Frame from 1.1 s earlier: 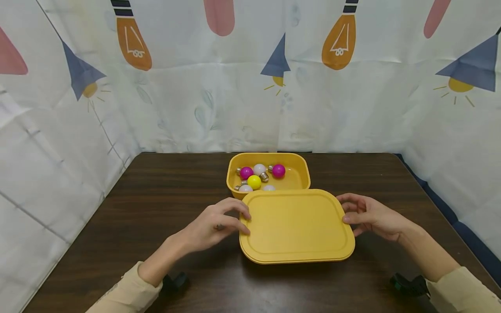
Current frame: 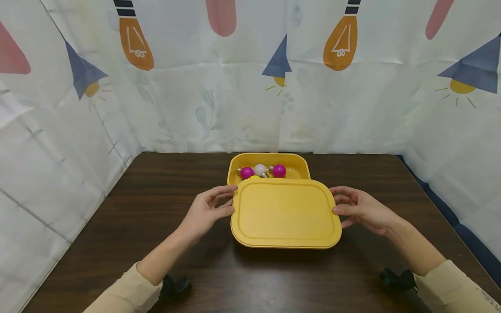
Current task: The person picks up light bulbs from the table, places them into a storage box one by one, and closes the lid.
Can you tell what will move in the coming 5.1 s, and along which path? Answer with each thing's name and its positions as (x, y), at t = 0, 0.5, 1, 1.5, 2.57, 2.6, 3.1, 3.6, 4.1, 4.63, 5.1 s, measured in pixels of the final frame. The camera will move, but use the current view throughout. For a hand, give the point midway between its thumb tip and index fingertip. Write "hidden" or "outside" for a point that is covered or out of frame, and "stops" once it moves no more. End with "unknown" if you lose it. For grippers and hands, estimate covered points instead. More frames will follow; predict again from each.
yellow plastic lid: (285, 212) (283, 212) (279, 206) (277, 200) (273, 179) (273, 179) (272, 175) stops
left hand: (228, 200) (227, 199) (228, 198) (226, 191) (224, 169) (224, 168) (223, 165) stops
right hand: (326, 203) (323, 202) (317, 195) (312, 191) (306, 173) (306, 172) (304, 166) (301, 163) stops

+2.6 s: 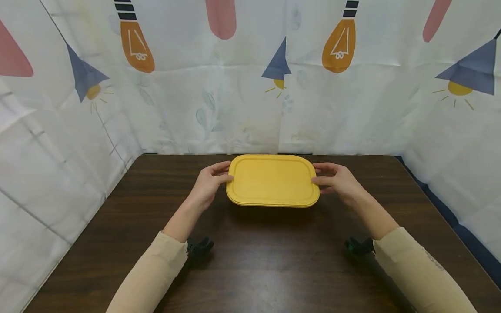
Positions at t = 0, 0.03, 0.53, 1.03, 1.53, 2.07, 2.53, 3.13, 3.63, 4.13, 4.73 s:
left hand: (224, 170) (224, 170) (223, 167) (223, 164) (224, 163) (223, 164) (224, 164) (224, 164) (241, 165) (250, 167) (251, 172)
right hand: (305, 174) (305, 173) (303, 167) (300, 165) (299, 164) (299, 164) (299, 165) (299, 164) (284, 162) (276, 166) (275, 169)

